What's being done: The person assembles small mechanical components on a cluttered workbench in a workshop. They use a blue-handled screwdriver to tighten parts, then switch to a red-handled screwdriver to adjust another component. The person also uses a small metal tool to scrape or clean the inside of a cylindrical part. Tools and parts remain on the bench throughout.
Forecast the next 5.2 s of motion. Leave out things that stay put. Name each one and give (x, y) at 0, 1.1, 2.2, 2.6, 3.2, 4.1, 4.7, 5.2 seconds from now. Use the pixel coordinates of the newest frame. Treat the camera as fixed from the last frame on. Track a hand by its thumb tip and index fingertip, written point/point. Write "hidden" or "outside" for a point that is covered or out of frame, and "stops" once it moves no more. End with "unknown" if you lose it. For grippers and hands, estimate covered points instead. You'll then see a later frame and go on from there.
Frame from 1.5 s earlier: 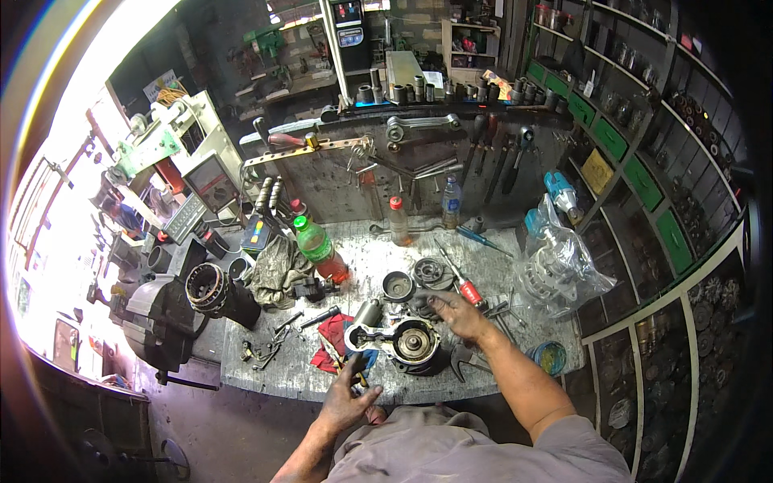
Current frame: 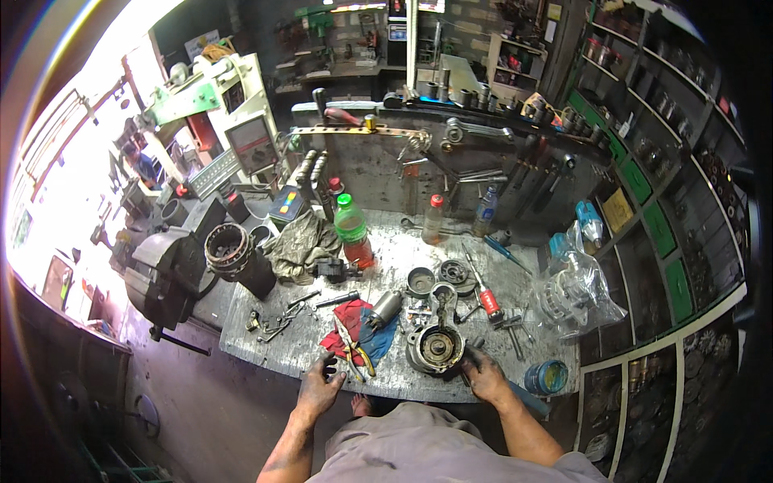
cylindrical metal cup: (420, 281) (420, 281) (420, 281) (420, 281) (420, 281) (286, 375) (239, 390) (173, 396)
left hand: (342, 375)/(329, 354) (369, 369)/(362, 345) (365, 369)/(358, 347) (362, 361)/(358, 342) (414, 300)/(405, 266) (289, 372)/(283, 359) (258, 395)/(241, 377) (193, 403)/(176, 390)
right hand: (461, 362)/(465, 346) (467, 390)/(472, 371) (472, 372)/(479, 357) (473, 370)/(483, 359) (470, 367)/(480, 358) (460, 388)/(478, 368) (455, 406)/(462, 391) (271, 381)/(259, 363)

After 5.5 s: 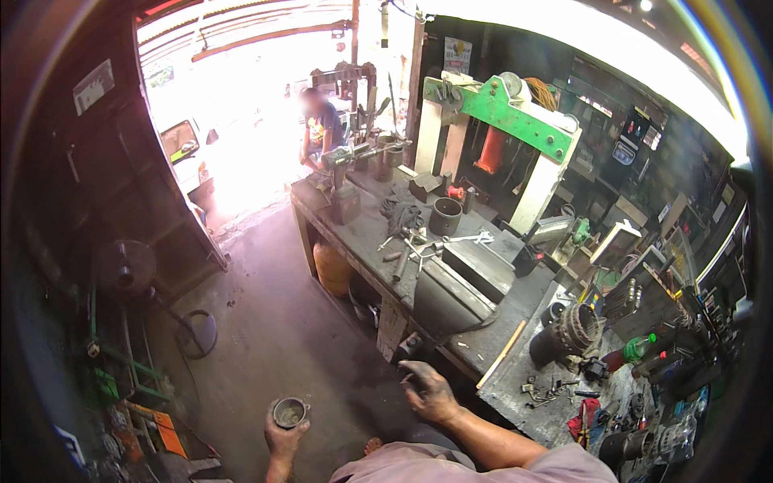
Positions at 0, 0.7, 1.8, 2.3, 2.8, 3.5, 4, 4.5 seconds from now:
cylindrical metal cup: (289, 413) (291, 300) (327, 259) (320, 236) (376, 238) (441, 268) (436, 270) (432, 274)
small metal scraping tool: hidden hidden hidden hidden (431, 214) (453, 289) (444, 295) hidden
left hand: (310, 422)/(280, 401) (293, 316)/(291, 298) (333, 283)/(326, 257) (322, 260)/(321, 233) (366, 265)/(386, 230) (424, 296)/(459, 264) (415, 297)/(456, 268) (414, 301)/(451, 270)
right hand: (406, 388)/(403, 364) (346, 306)/(343, 275) (433, 252)/(436, 256) (441, 266)/(446, 271) (425, 228)/(430, 214) (453, 306)/(458, 299) (437, 301)/(443, 301) (440, 304)/(444, 304)

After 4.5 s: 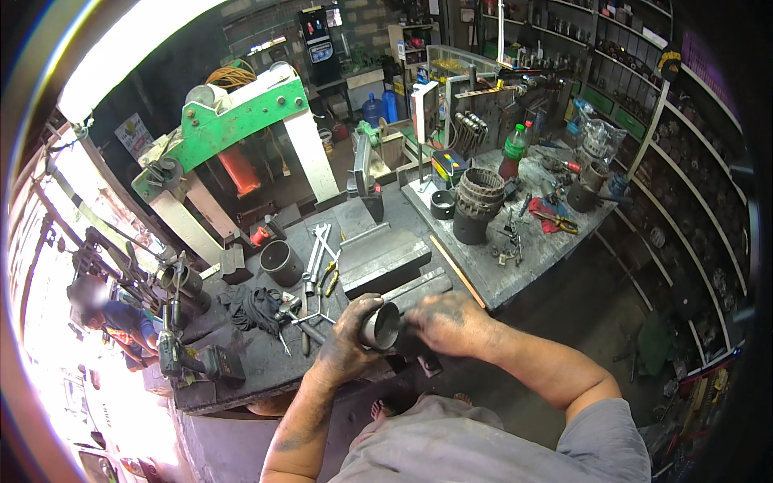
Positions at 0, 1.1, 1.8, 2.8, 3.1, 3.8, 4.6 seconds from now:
cylindrical metal cup: (380, 326) (373, 307) (379, 308) (380, 310) (377, 316) (387, 321) (393, 320)
left hand: (393, 352)/(379, 300) (383, 337)/(370, 282) (389, 336)/(374, 281) (395, 336)/(369, 285) (399, 342)/(355, 296) (408, 340)/(370, 294) (410, 336)/(380, 298)
right hand: (414, 327)/(413, 322) (406, 319)/(409, 318) (408, 319)/(410, 318) (407, 313)/(410, 313) (414, 321)/(400, 303) (404, 322)/(399, 307) (400, 335)/(392, 326)

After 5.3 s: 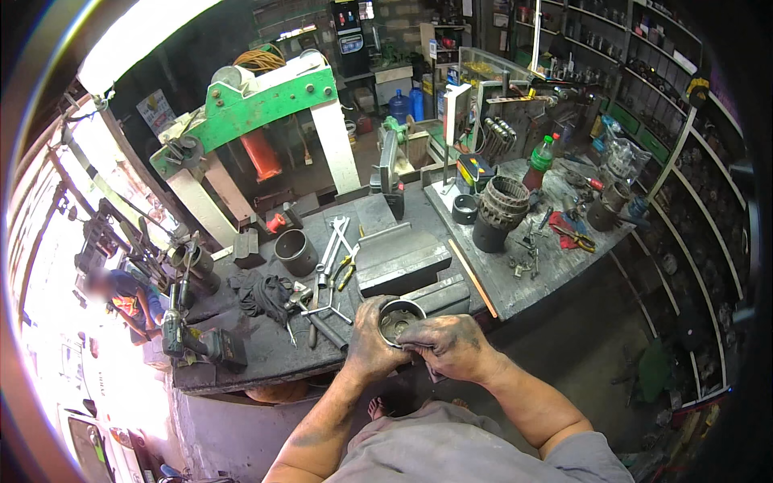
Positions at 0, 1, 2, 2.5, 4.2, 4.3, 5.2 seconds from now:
small metal scraping tool: (400, 336) (399, 325) (398, 345) (401, 330) (409, 321) stops
left hand: (417, 345)/(394, 301) (416, 347)/(394, 299) (418, 349)/(392, 300) (416, 349)/(390, 300) (425, 329)/(392, 295) (424, 329)/(392, 296) (420, 337)/(396, 287)
right hand: (412, 346)/(399, 335) (415, 335)/(402, 325) (412, 357)/(400, 346) (416, 342)/(404, 331) (418, 329)/(415, 320) (423, 327)/(420, 317) (416, 328)/(414, 320)

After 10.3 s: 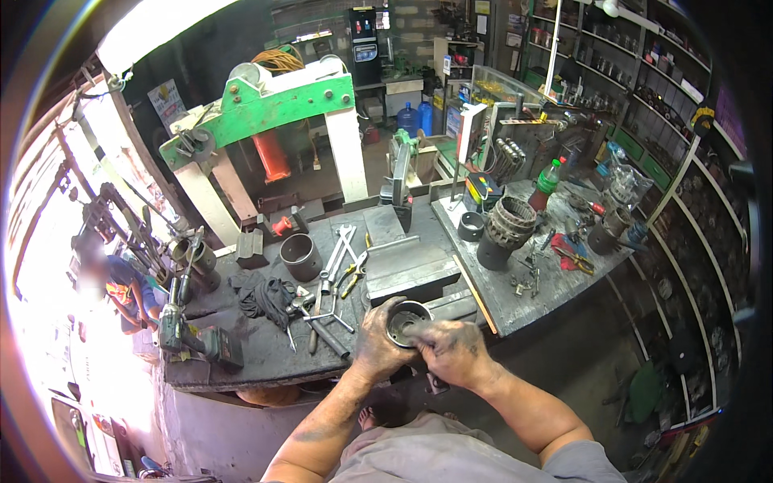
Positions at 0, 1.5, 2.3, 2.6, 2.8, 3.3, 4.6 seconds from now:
small metal scraping tool: (407, 331) (405, 337) (411, 338) (411, 332) (407, 334) (421, 322) (402, 336)

